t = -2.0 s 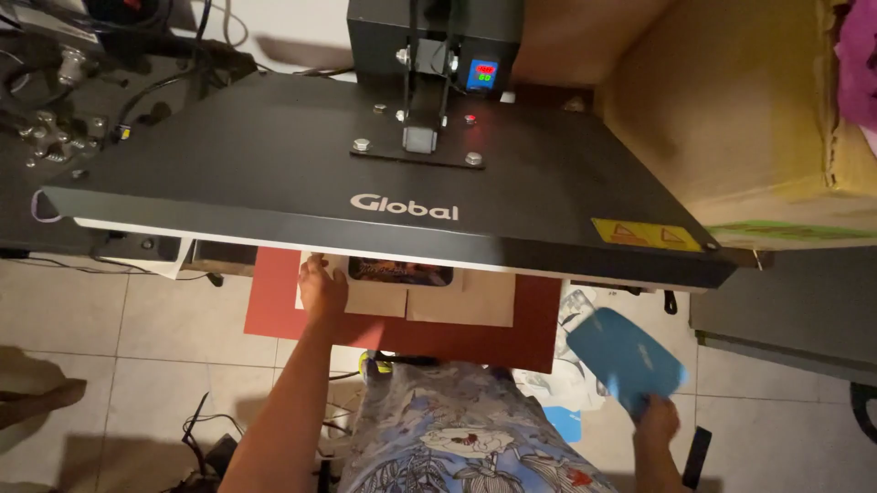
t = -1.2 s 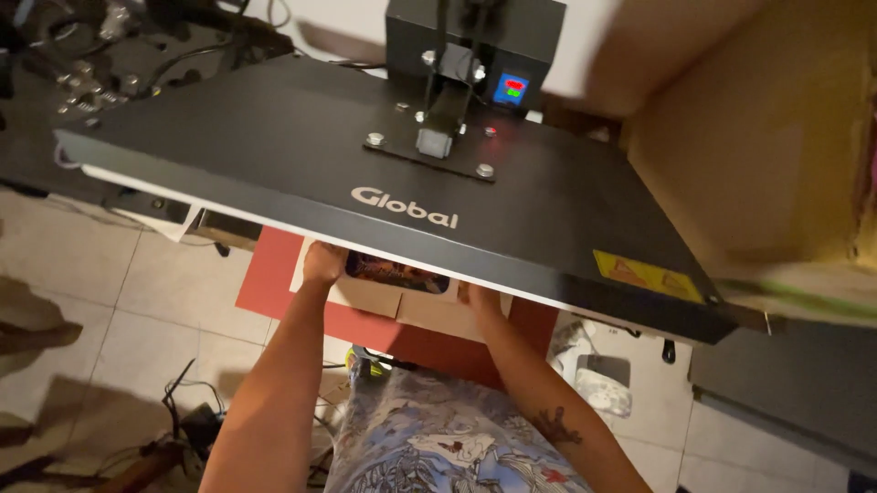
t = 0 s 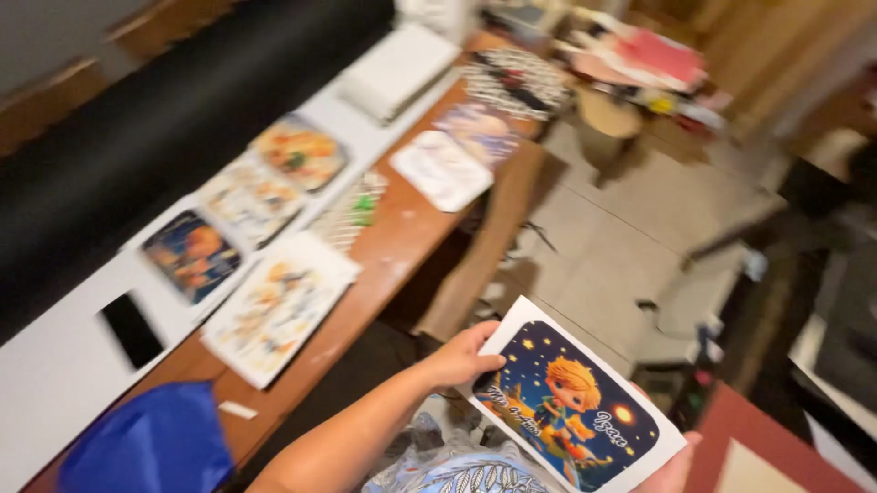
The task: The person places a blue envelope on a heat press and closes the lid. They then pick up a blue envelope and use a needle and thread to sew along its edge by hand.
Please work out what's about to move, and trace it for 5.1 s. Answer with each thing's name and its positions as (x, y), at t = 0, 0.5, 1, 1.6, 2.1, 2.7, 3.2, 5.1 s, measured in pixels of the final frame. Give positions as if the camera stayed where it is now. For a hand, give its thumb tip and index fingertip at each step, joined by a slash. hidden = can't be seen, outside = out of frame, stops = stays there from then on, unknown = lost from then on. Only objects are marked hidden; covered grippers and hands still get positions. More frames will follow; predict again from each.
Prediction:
white panel printed with a starry prince picture: (573, 404) (317, 233) (287, 203) (287, 195) stops
blank white panel: (401, 63) (401, 63) (401, 63) (401, 63) (401, 63) (523, 64) (522, 65) outside
left hand: (504, 362)/(514, 334) (283, 200)/(280, 178) (267, 252)/(256, 246) (292, 211)/(270, 190) (370, 166)/(364, 151) (510, 103)/(514, 90) (494, 72)/(499, 67) unknown
right hand: (695, 435)/(630, 390) (360, 243)/(370, 236) (331, 223)/(335, 222) (344, 217)/(354, 216) (528, 249)/(592, 253) (509, 255)/(573, 255) (508, 254)/(573, 254) outside

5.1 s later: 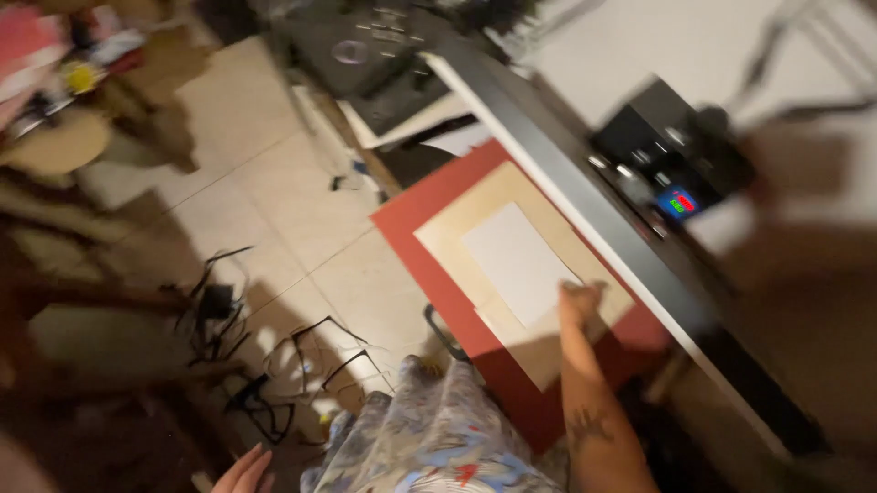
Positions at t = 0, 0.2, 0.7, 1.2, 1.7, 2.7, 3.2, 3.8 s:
blue-backed transfer sheet: outside outside outside outside outside (187, 440) (443, 266) (529, 261)
right hand: (562, 279)/(589, 278) (559, 293)/(582, 281) (423, 324)/(426, 314) (386, 348)/(392, 337) (380, 351)/(379, 339) (266, 392)/(272, 319) (486, 298)/(493, 295) (556, 283)/(563, 287)

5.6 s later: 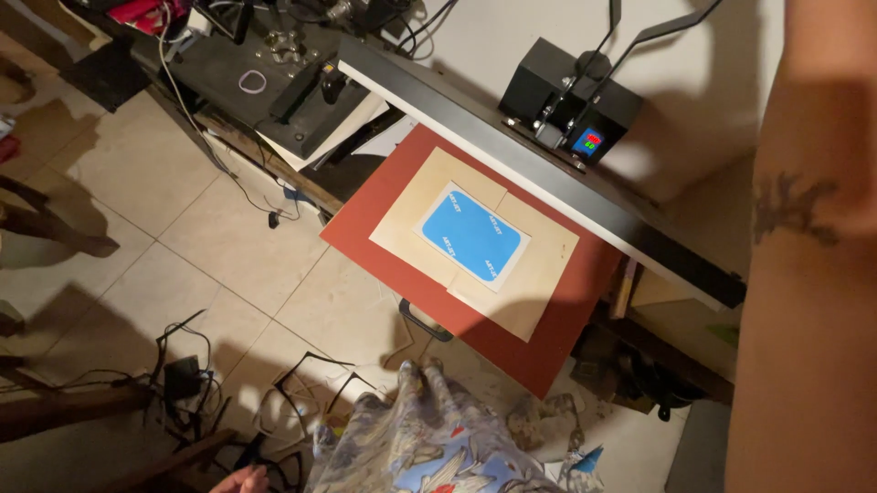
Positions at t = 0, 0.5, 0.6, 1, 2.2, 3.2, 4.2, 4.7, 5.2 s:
black heat press lid with handle: (534, 171) (505, 183) (486, 191) (467, 211) (466, 215) (455, 225) hidden hidden hidden

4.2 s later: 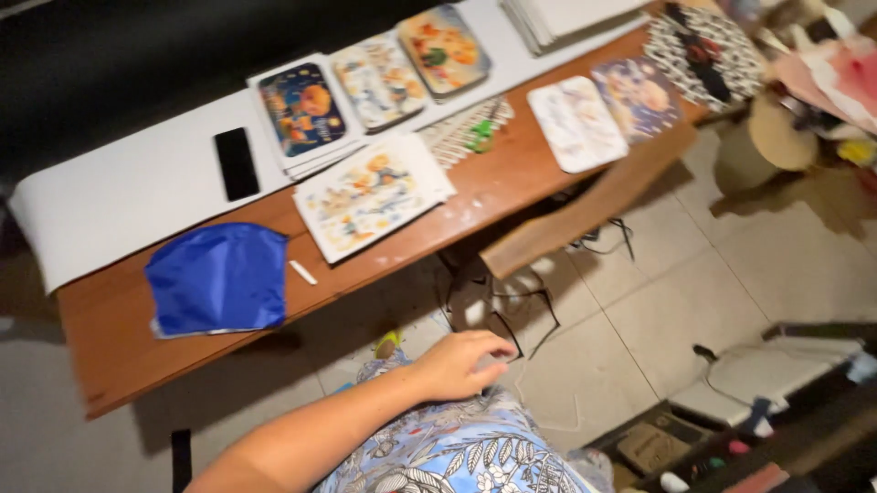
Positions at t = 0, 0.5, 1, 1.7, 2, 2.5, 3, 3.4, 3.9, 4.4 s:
royal blue fabric pouch: (219, 279) (177, 249) (172, 247) (328, 280) (453, 486) outside outside outside outside hidden
white-handled seam ripper: (303, 273) (303, 273) (300, 264) (499, 302) (576, 396) (583, 468) outside outside outside (521, 451)
left hand: (500, 366)/(512, 351) (260, 266)/(253, 245) (265, 248)/(262, 230) (315, 261)/(318, 247) (438, 343)/(452, 321) (461, 435)/(509, 374) (442, 327)/(438, 322) (447, 285)/(455, 281) (483, 351)/(480, 377) (490, 407)/(496, 425)

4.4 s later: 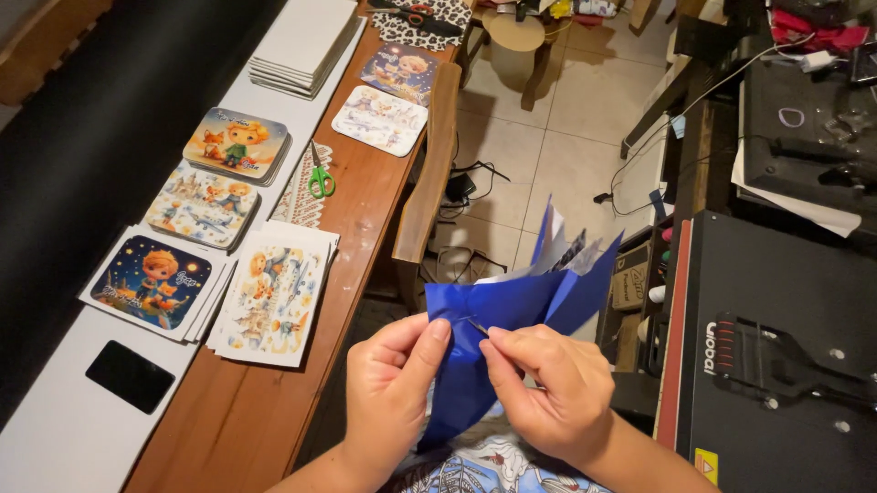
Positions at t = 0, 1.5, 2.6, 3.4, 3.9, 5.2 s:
royal blue fabric pouch: (500, 329) (494, 391) (477, 385) (481, 382) (481, 387) (501, 425)
white-handled seam ripper: (488, 331) (556, 448) (562, 409) (520, 369) (516, 367) (555, 400)
left hand: (446, 325)/(464, 334) (454, 439)/(456, 437) (473, 405)/(484, 421) (480, 415)/(481, 449) (479, 413)/(478, 446) (491, 431)/(472, 438)
right hand: (486, 342)/(497, 336) (525, 417)/(521, 415) (541, 416)/(539, 383) (535, 388)/(498, 371) (533, 385)/(492, 374) (554, 403)/(545, 380)

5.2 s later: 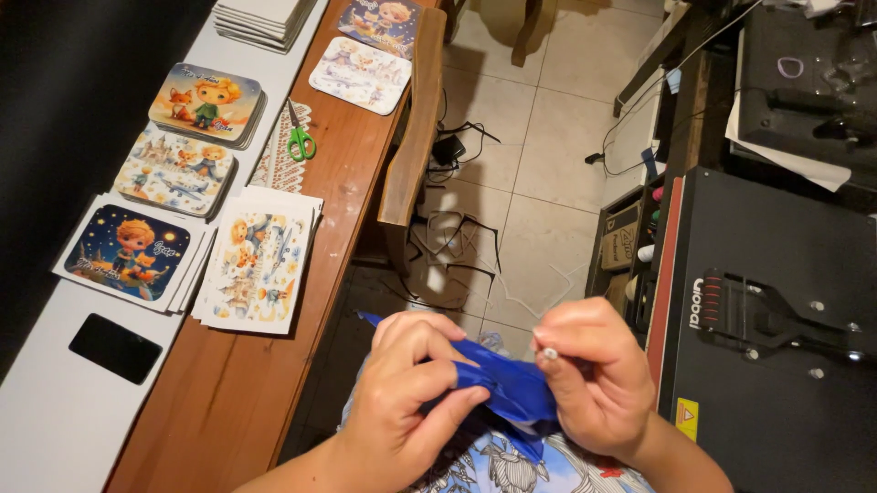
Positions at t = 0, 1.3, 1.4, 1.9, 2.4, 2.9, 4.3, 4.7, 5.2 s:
white-handled seam ripper: (548, 355) (522, 354) (521, 354) (519, 350) (509, 365) (522, 360) (530, 361) (522, 364) (514, 363)
left hand: (483, 387)/(463, 394) (474, 390)/(477, 385) (473, 389)/(476, 385) (474, 390)/(473, 385) (471, 395)/(473, 389) (478, 397)/(475, 398) (480, 404)/(484, 397) stops
right hand: (547, 357)/(538, 335) (532, 374)/(502, 355) (532, 373)/(502, 354) (526, 372)/(498, 353) (505, 372)/(486, 359) (525, 364)/(506, 347) (541, 384)/(507, 365) (536, 387)/(500, 370) (535, 392)/(491, 376)

